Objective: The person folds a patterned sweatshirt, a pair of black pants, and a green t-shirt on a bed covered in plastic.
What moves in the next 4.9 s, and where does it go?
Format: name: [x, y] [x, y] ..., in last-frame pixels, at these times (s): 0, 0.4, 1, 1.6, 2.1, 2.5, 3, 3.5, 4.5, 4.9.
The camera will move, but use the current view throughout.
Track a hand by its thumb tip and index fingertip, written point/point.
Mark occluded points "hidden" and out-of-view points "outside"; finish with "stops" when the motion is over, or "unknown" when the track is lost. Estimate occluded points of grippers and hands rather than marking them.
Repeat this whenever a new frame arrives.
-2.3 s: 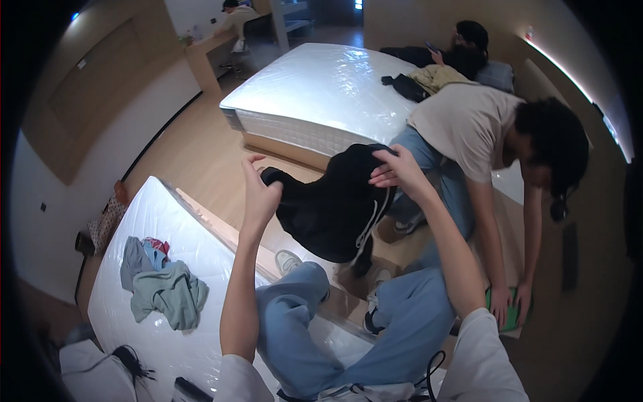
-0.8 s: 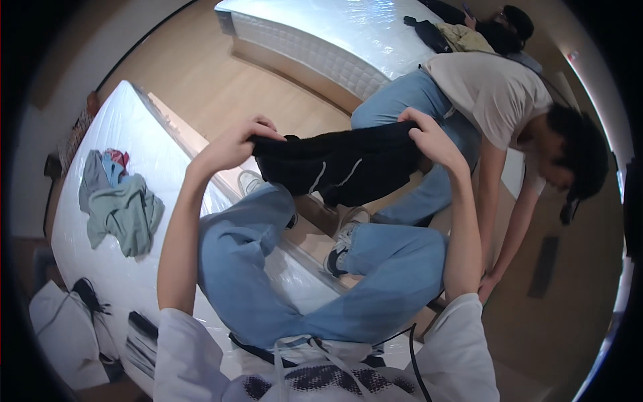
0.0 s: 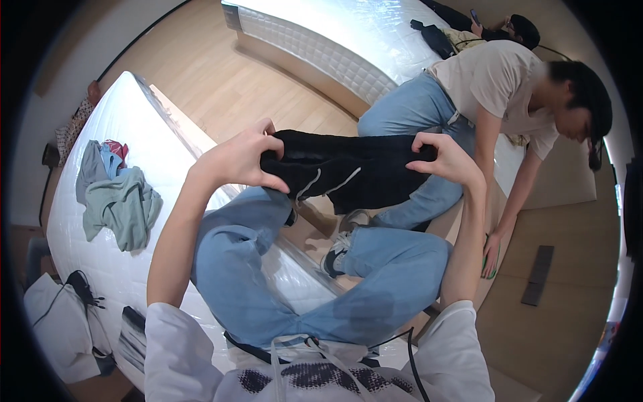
black pants: [347, 169] [341, 166] [333, 144] [340, 144] [317, 164] [324, 149] [322, 170] [305, 163] [317, 163] [379, 40]
left hand: [276, 169]/[275, 160] [266, 153]/[260, 148] [258, 103]/[246, 112] [297, 122]/[292, 122] [321, 136]/[309, 126] [311, 157]/[311, 131] [306, 165]/[313, 139] [275, 146]/[287, 123] [284, 127]/[294, 108] unknown
right hand: [412, 164]/[417, 151] [418, 143]/[424, 142] [431, 120]/[430, 125] [388, 115]/[401, 104] [339, 160]/[332, 136] [373, 147]/[364, 116] [356, 161]/[356, 136] [349, 173]/[352, 156] [364, 149]/[357, 136] unknown

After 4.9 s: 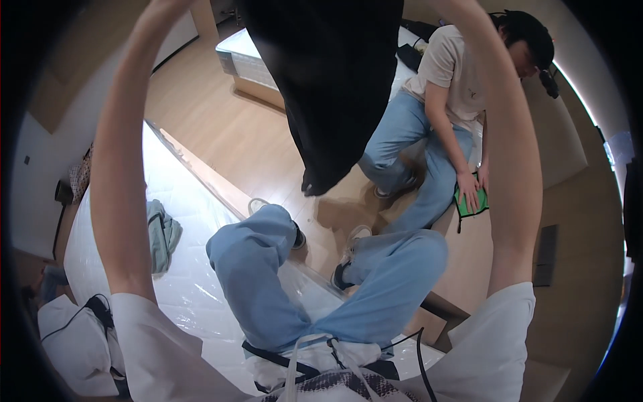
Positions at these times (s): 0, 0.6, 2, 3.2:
black pants: [327, 80] [262, 87] [62, 276] [275, 305]

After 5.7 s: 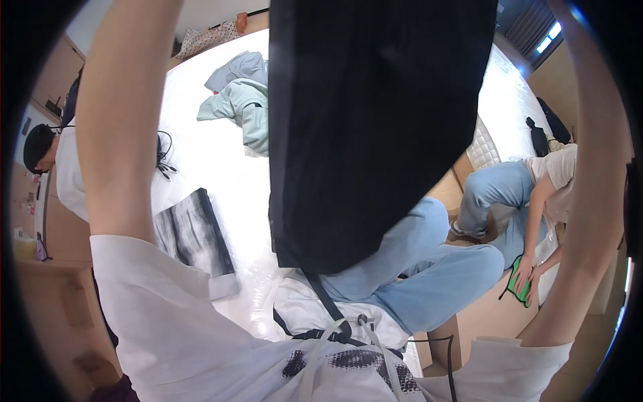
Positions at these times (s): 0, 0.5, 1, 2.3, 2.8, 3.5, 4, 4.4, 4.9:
black pants: [367, 121] outside [286, 98] [283, 197] [281, 208] [278, 210] [288, 207] [279, 210] [286, 200]
right hand: outside [276, 36]/outside [194, 127]/[170, 102] [368, 98]/[365, 102] [359, 144]/[356, 150] [358, 146]/[353, 149] [365, 150]/[365, 156] [352, 156]/[351, 168] [360, 141]/[352, 143]

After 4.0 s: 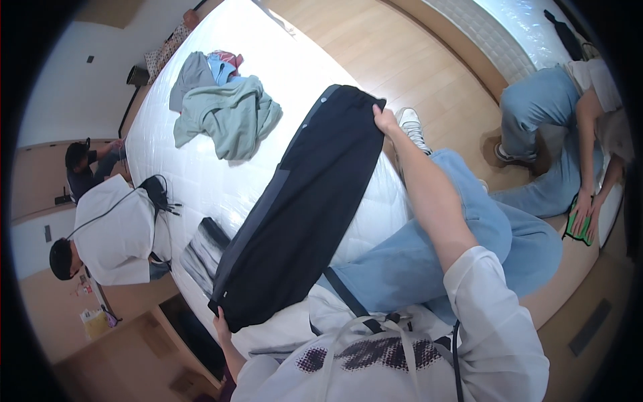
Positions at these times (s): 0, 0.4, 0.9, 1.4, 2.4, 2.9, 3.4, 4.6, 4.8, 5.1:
black pants: [306, 206] [300, 206] [301, 200] [313, 188] [309, 198] [309, 205] [327, 193] [319, 198] [299, 210] [305, 220]
left hand: [218, 307]/[224, 306] [218, 298]/[211, 300] [226, 310]/[235, 309] [237, 310]/[239, 318] [244, 230]/[260, 233] [259, 238]/[254, 241] [265, 232]/[260, 231] [261, 136]/[262, 117] [264, 117]/[268, 100] [268, 147]/[272, 137]
right hand: [373, 104]/[377, 108] [360, 115]/[366, 126] [363, 99]/[355, 104] [385, 57]/[373, 59] [272, 208]/[251, 201] [349, 148]/[351, 134] [367, 152]/[382, 145] [352, 274]/[329, 267] [356, 328]/[346, 330] [318, 313]/[293, 304]

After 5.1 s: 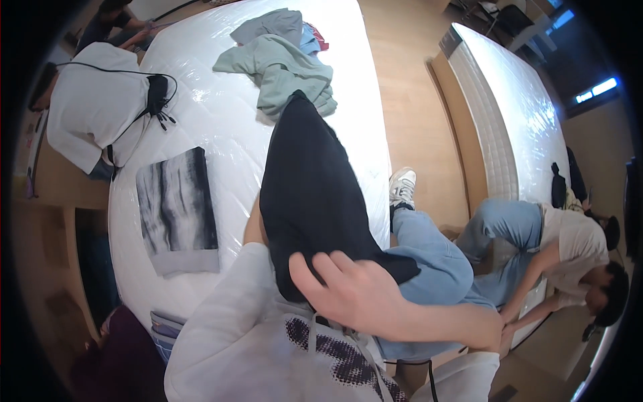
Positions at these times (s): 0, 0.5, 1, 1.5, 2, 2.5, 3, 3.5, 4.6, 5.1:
black pants: [313, 201] [292, 211] [275, 245] [289, 205] [296, 204] [309, 171] [306, 169] [309, 170] [311, 175] [311, 175]
left hand: [299, 125]/[304, 120] [259, 256]/[264, 251] [224, 288]/[213, 250] [223, 174]/[232, 185] [267, 186]/[262, 180] [252, 199]/[271, 182] [288, 199]/[277, 175] [282, 188]/[280, 178] [291, 142]/[284, 126] [290, 159]/[275, 137]
right hand: [320, 287]/[302, 266] [278, 294]/[275, 285] [333, 311]/[323, 299] [323, 182]/[335, 175] [311, 191]/[312, 178] [359, 204]/[341, 187] [311, 191]/[307, 171] [327, 201]/[323, 185] [328, 150]/[336, 145] [313, 173]/[322, 149]

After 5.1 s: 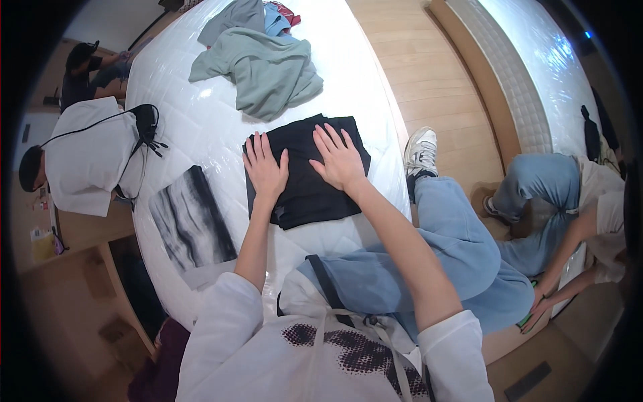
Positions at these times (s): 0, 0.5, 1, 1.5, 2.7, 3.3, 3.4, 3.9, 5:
black pants: [305, 173] [309, 168] [312, 172] [314, 167] [308, 178] [303, 181] [303, 183] [287, 199] [178, 221]
left hand: [287, 151]/[265, 133] [273, 180]/[254, 181] [270, 211]/[253, 191] [290, 191]/[278, 170] [264, 187]/[254, 192] [279, 185]/[284, 188] [276, 190]/[285, 192] [264, 205]/[254, 191] [220, 102]/[216, 90]
right hand: [313, 161]/[318, 133] [315, 150]/[329, 123] [329, 144]/[343, 123] [316, 157]/[320, 136] [337, 159]/[338, 160] [327, 156]/[330, 155] [328, 155]/[326, 155] [313, 188]/[308, 175] [341, 144]/[341, 157]

